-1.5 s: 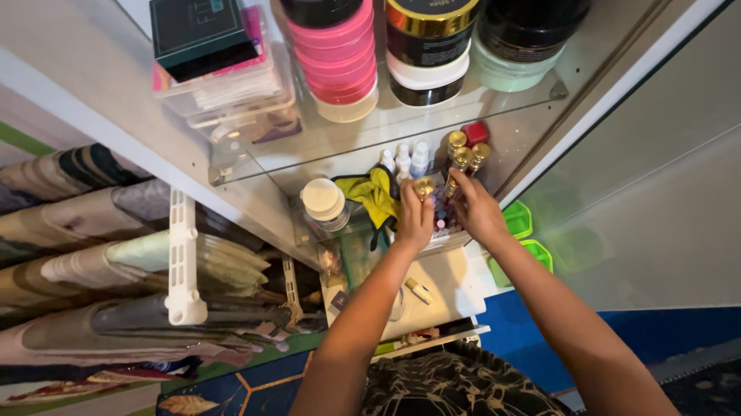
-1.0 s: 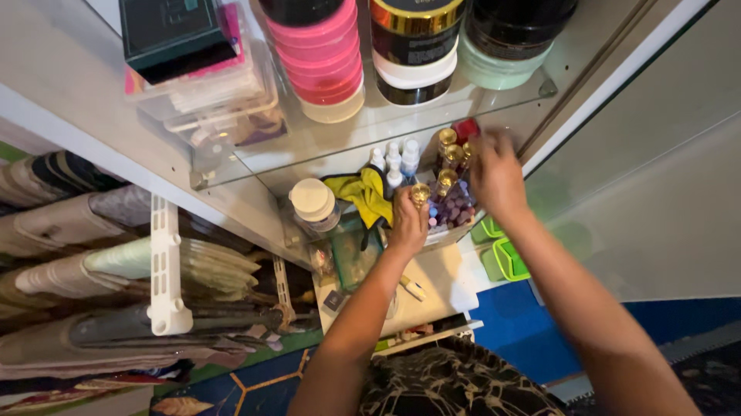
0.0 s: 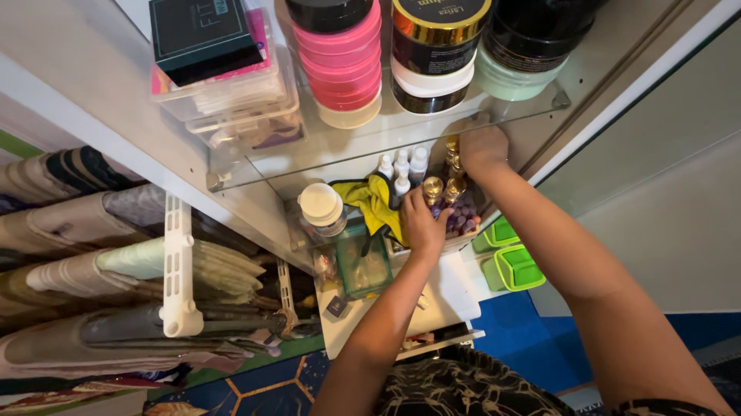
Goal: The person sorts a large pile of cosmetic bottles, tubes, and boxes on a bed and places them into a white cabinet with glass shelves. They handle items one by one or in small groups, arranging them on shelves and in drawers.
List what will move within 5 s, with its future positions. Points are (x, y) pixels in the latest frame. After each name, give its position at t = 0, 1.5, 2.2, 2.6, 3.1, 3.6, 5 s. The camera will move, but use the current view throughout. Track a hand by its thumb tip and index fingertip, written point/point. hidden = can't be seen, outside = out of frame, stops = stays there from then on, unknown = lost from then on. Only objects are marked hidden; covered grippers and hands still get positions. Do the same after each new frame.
small red box: hidden hidden (513, 180) (495, 208) (499, 208) (485, 192) (458, 185)
gold-capped bottle: (432, 190) (449, 159) (454, 153) (455, 154) stops
gold-capped bottle: (454, 187) (462, 177) (459, 174) (458, 173) (464, 158) (467, 156) (474, 156)
left hand: (451, 213)/(422, 186) (466, 196)/(431, 154) (464, 190)/(428, 156) (459, 191)/(432, 170) (448, 178)/(432, 159) (458, 185)/(433, 160) (465, 205)/(456, 172)
right hand: (470, 141)/(473, 130) (476, 131)/(473, 123) (546, 197)/(548, 182) (519, 215)/(517, 202) (521, 218)/(522, 206) (502, 206)/(510, 191) (497, 185)/(492, 160)

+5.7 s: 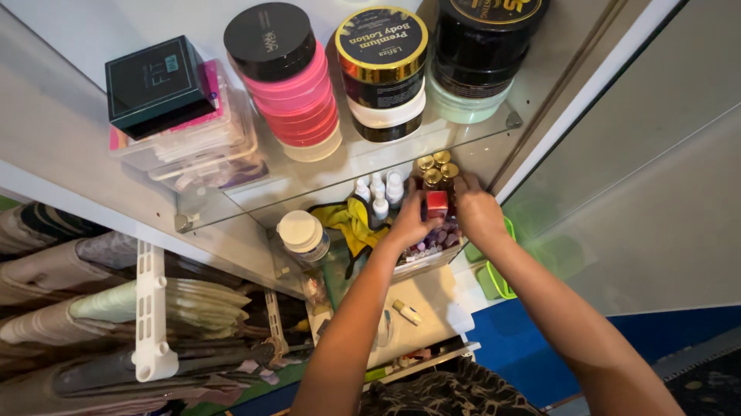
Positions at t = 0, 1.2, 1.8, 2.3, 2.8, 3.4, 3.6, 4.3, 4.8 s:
small red box: (435, 205) (398, 217) (405, 215) (407, 215) (406, 215) (406, 213) (406, 212) (436, 205) (436, 205)
gold-capped bottle: (449, 174) (433, 206) (447, 206) (452, 202) (450, 203) (453, 195) (455, 193) (459, 184) (459, 184)
left hand: (442, 221)/(432, 193) (406, 235)/(385, 212) (407, 236)/(392, 218) (408, 235)/(393, 218) (408, 235)/(393, 219) (408, 234)/(392, 217) (409, 234)/(392, 217) (433, 226)/(411, 183) (434, 227)/(412, 181)
right hand: (464, 203)/(458, 180) (439, 206)/(433, 193) (456, 208)/(449, 194) (463, 204)/(455, 188) (450, 186)/(449, 169) (449, 181)/(446, 163) (438, 184)/(433, 167) (443, 148)/(437, 148) (426, 157)/(427, 157)

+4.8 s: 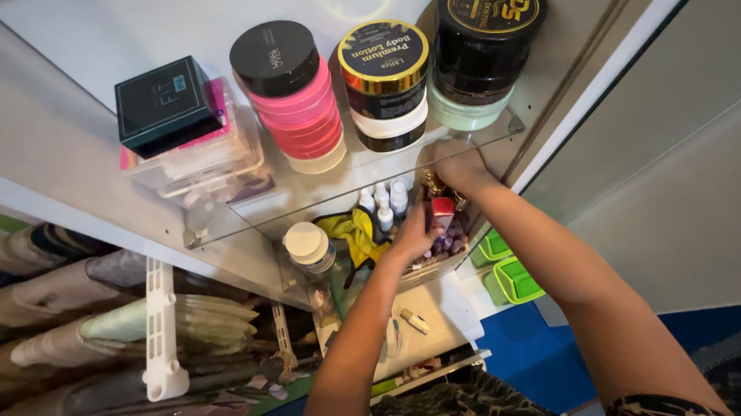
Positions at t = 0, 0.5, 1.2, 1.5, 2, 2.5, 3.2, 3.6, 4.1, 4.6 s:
small red box: (442, 210) (441, 214) (451, 212) (449, 209) (447, 213) (451, 212) (449, 189) (453, 191) hidden hidden
small white spray bottle: (398, 196) (398, 196) (398, 196) (398, 196) (398, 196) (398, 196) (398, 196) (398, 196) (405, 194) (412, 189)
left hand: (441, 232)/(417, 187) (442, 233)/(429, 206) (449, 233)/(441, 207) (447, 231)/(441, 204) (448, 233)/(439, 207) (450, 230)/(440, 205) (453, 208)/(433, 193) (456, 209)/(435, 194) (395, 239)/(385, 229) (392, 268)/(379, 243)
right hand: (431, 163)/(432, 163) (458, 163)/(455, 162) (462, 231)/(463, 222) (463, 231)/(463, 220) (463, 227)/(457, 212) (461, 233)/(459, 226) (470, 258)/(469, 249) (462, 261)/(462, 252) (415, 198)/(416, 185) (416, 184)/(411, 173)

